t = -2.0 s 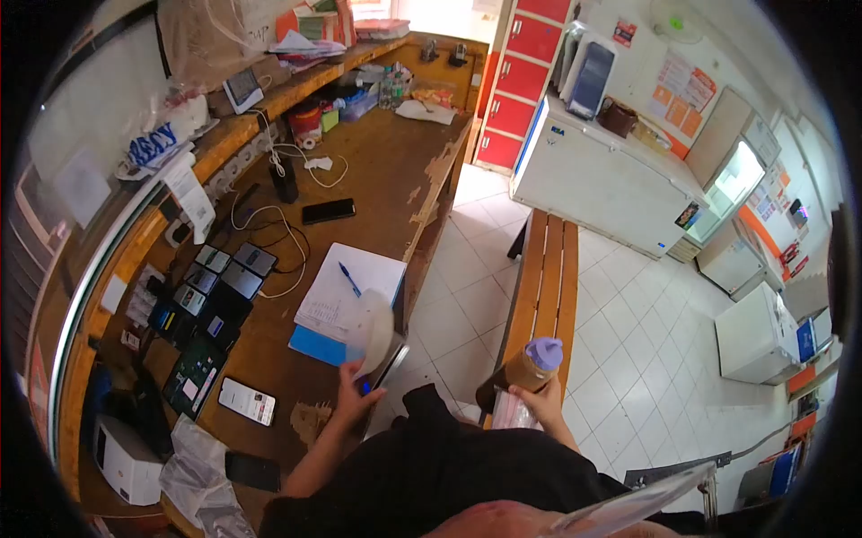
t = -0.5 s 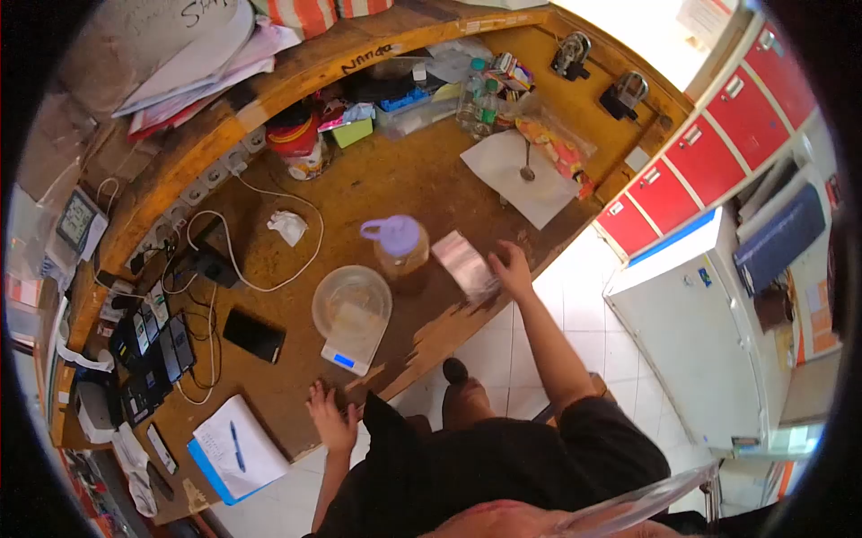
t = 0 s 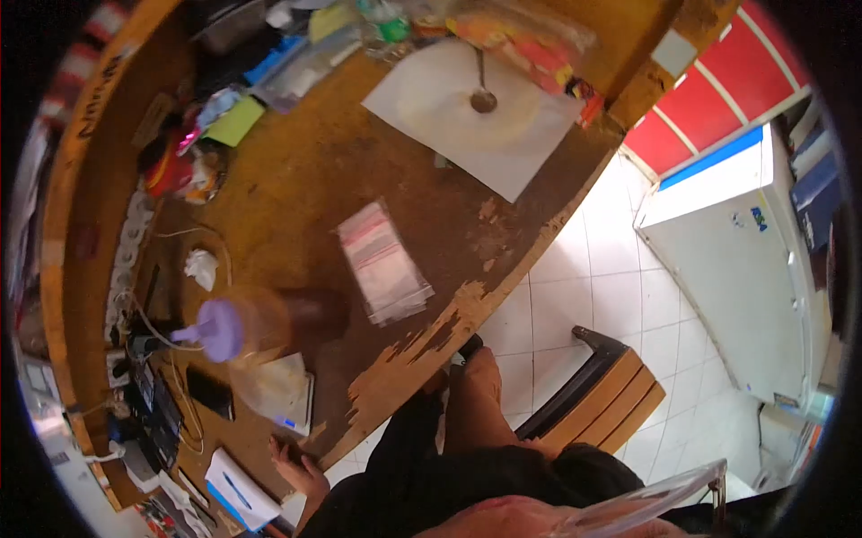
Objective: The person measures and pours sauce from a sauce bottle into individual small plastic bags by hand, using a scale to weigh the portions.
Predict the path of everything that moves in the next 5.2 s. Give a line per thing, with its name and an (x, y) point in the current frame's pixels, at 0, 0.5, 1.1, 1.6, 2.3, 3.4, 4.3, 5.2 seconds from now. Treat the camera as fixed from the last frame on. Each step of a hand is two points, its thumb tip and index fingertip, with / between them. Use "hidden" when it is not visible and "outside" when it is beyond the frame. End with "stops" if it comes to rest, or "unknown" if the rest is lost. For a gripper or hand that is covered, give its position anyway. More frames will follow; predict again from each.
small digital scale: (292, 406) (292, 406) (292, 406) (292, 406) (292, 406) (316, 415) stops
translucent plastic bowl: (267, 383) (267, 383) (267, 383) (267, 383) (267, 383) (258, 398) (283, 406) (283, 406)
slatted wooden bench: (599, 403) (576, 437) (586, 406) (590, 411) (581, 331) (379, 525) stops
left hand: (302, 455)/(284, 445) (282, 417)/(266, 403) (271, 417)/(257, 406) (280, 437)/(266, 427) (306, 455)/(287, 447) (339, 427)/(301, 435) (326, 440)/(276, 442) (401, 441)/(398, 441)
right hand: (522, 460)/(521, 451) (469, 472)/(472, 467) (464, 435)/(463, 427) (474, 447)/(477, 440) (456, 358)/(454, 348) (311, 420)/(282, 413) (347, 425)/(341, 427) (386, 326)/(379, 278)

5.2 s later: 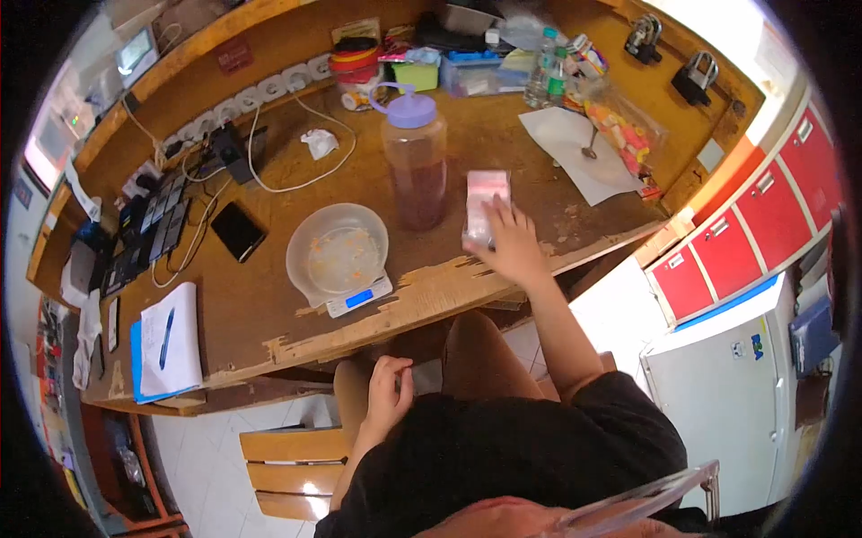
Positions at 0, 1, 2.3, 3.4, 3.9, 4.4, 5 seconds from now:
sauce bottle with purple cap: (415, 164) (415, 164) (415, 164) (415, 164) (415, 164) (415, 164) (447, 196)
labelled packet of zip bags: (485, 206) (421, 364) (430, 358) (500, 279) (560, 195) (553, 244) (553, 244)
stack of small red-striped zip bags: hidden hidden hidden (524, 261) (597, 165) (477, 313) (376, 419)
left hand: (408, 368)/(407, 363) (427, 387)/(403, 337) (434, 381)/(406, 331) (491, 308)/(466, 254) (559, 216)/(528, 174) (451, 291)/(487, 271) (339, 398)/(361, 377)
right hand: (471, 244)/(488, 205) (450, 362)/(443, 355) (453, 354)/(455, 341) (528, 272)/(530, 262) (615, 166)/(615, 163) (483, 278)/(470, 252) (416, 226)/(477, 158)

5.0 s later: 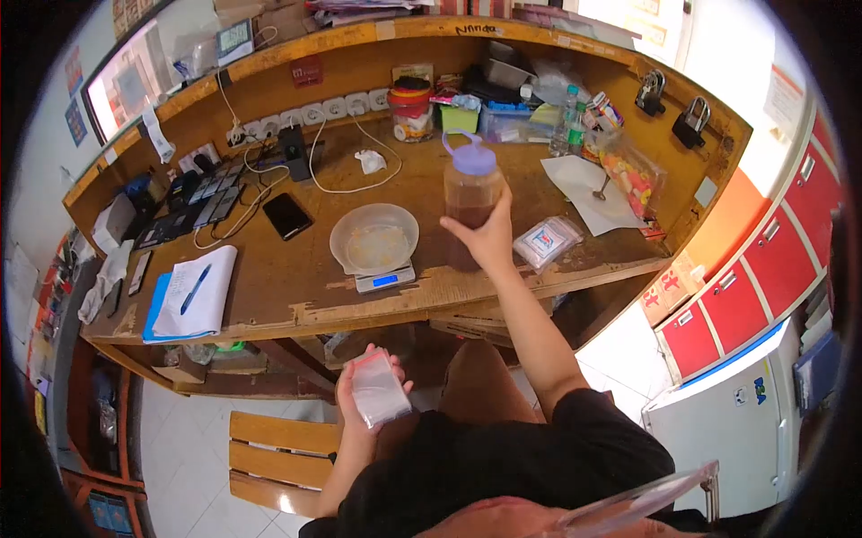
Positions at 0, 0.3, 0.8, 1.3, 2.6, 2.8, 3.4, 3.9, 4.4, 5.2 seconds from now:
sauce bottle with purple cap: (471, 204) (482, 220) (477, 241) (513, 380) (501, 216) stops
stack of small red-striped zip bags: (377, 389) (387, 388) (422, 388) (461, 412) (434, 397) (437, 396) (435, 398) (424, 406) (430, 393) (441, 376)
left hand: (348, 361)/(372, 346) (362, 361)/(387, 344) (407, 365)/(428, 345) (469, 383)/(482, 389) (421, 365)/(448, 357) (424, 365)/(450, 357) (420, 366)/(450, 360) (431, 388)/(443, 377) (444, 386)/(439, 374) (443, 373)/(446, 341)
right hand: (444, 220)/(497, 175) (471, 221)/(513, 141) (467, 262)/(481, 187) (557, 350)/(559, 338) (493, 192)/(522, 143) (505, 160)/(514, 141) (519, 181)/(519, 164) (444, 384)/(443, 378) (443, 386)/(451, 380) (456, 369)/(447, 344)

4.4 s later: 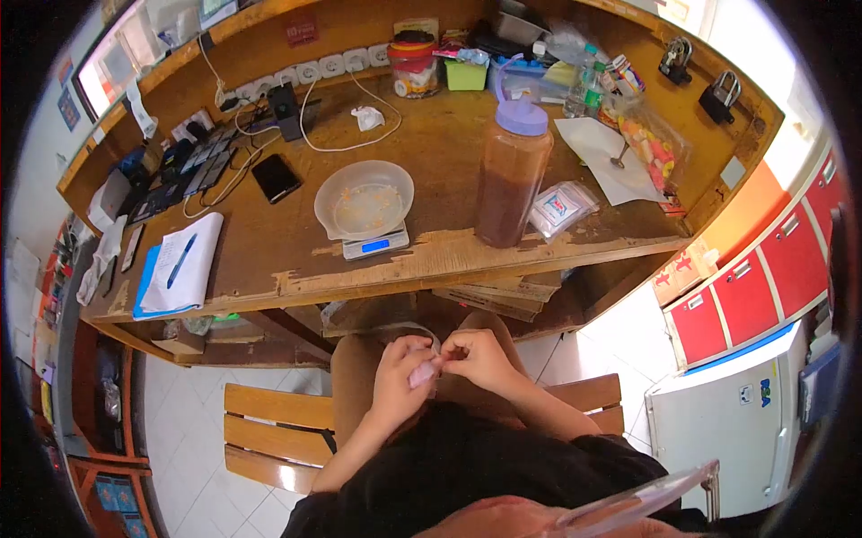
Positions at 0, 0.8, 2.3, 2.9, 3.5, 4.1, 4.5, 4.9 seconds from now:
sauce bottle with purple cap: (512, 176) (512, 176) (514, 172) (465, 160) (489, 159) stops
stack of small red-striped zip bags: (422, 375) (432, 358) (382, 273) (364, 212) (294, 247) (379, 347) (401, 359) (412, 349)
small clear zip bag: (420, 339) (434, 331) (411, 256) (398, 199) (338, 218) stops
left hand: (437, 367)/(432, 353) (436, 354)/(439, 319) (405, 255)/(409, 205) (384, 190)/(382, 147) (335, 238)/(307, 207) (398, 325)/(380, 308) (424, 344)/(417, 339) (415, 341)/(410, 337)
right hand: (437, 367)/(446, 360) (451, 349)/(441, 321) (530, 174)/(508, 147) (484, 191)/(486, 127) (461, 193)/(514, 147) (443, 317)/(442, 310) (430, 345)/(430, 337) (438, 338)/(431, 323)

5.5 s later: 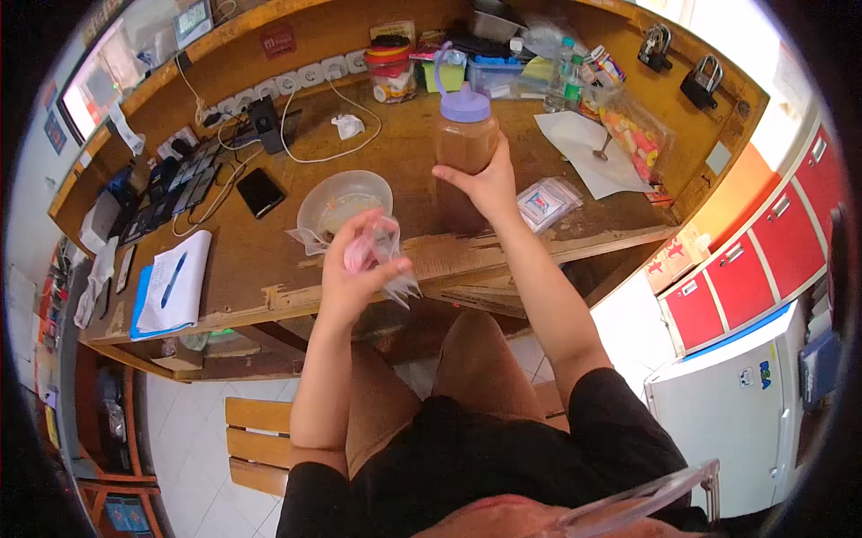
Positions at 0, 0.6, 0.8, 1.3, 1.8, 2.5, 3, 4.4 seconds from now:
sauce bottle with purple cap: (466, 164) (484, 159) (491, 145) (483, 137) (457, 126) (464, 160) stops
stack of small red-striped zip bags: (370, 262) (372, 262) (372, 258) (365, 245) (344, 185) (297, 242) (337, 328) (268, 294)
small clear zip bag: (307, 239) (307, 239) (307, 239) (307, 239) (316, 237) (323, 235) (376, 303) (272, 261)
small clear zip bag: (387, 246) (391, 248) (394, 243) (392, 229) (361, 169) (373, 210) stops
left hand: (403, 262)/(377, 213) (397, 256)/(384, 193) (393, 244)/(392, 187) (382, 222)/(390, 174) (384, 182)/(358, 145) (302, 246)/(308, 228) (363, 307)/(351, 294) (281, 273)/(256, 256)
right hand: (453, 156)/(498, 125) (484, 169)/(460, 143) (492, 152)/(462, 133) (486, 147)/(457, 119) (443, 162)/(472, 103) (414, 251)/(420, 223) (387, 312)/(378, 304) (374, 196)/(377, 191)

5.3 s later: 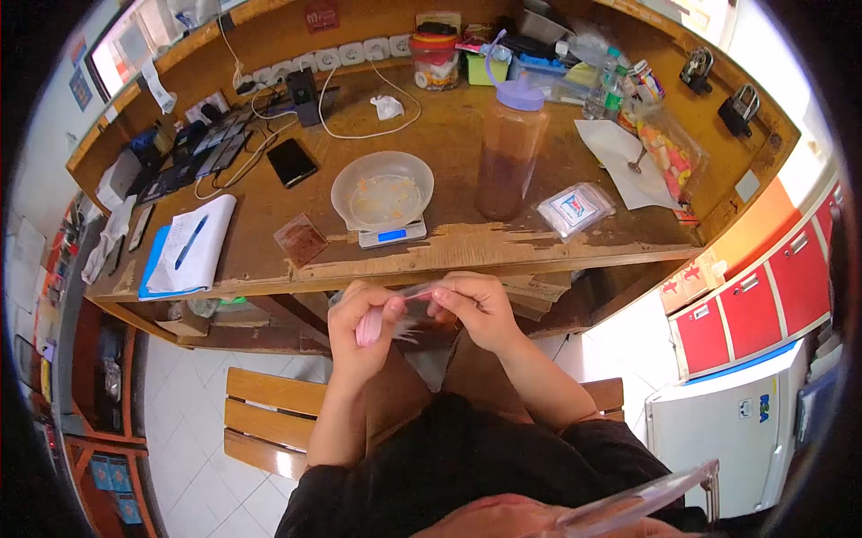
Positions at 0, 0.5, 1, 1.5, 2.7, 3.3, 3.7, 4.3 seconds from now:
small digital scale: (391, 231) (391, 231) (391, 231) (391, 231) (391, 230) (411, 243) stops
translucent plastic bowl: (382, 190) (382, 190) (382, 190) (382, 190) (379, 193) (407, 201) stops
stack of small red-striped zip bags: (369, 327) (365, 339) (377, 329) (396, 361) (339, 279) (351, 296) (378, 331) (406, 345)
small clear zip bag: (418, 301) (398, 318) (316, 232) stops
small clear zip bag: hidden hidden hidden hidden hidden (374, 310) (401, 329) (445, 293)
left hand: (399, 303)/(396, 303) (379, 306)/(374, 306) (380, 305)/(364, 259) (404, 350)/(415, 294) (335, 249)/(333, 218) (360, 282)/(356, 232) (385, 347)/(395, 283) (413, 323)/(411, 310)
right hand: (434, 298)/(423, 296) (404, 308)/(439, 309) (414, 321)/(415, 310) (436, 329)/(422, 320) (430, 235)/(432, 207) (456, 249)/(459, 228) (399, 320)/(395, 303) (460, 315)/(463, 308)

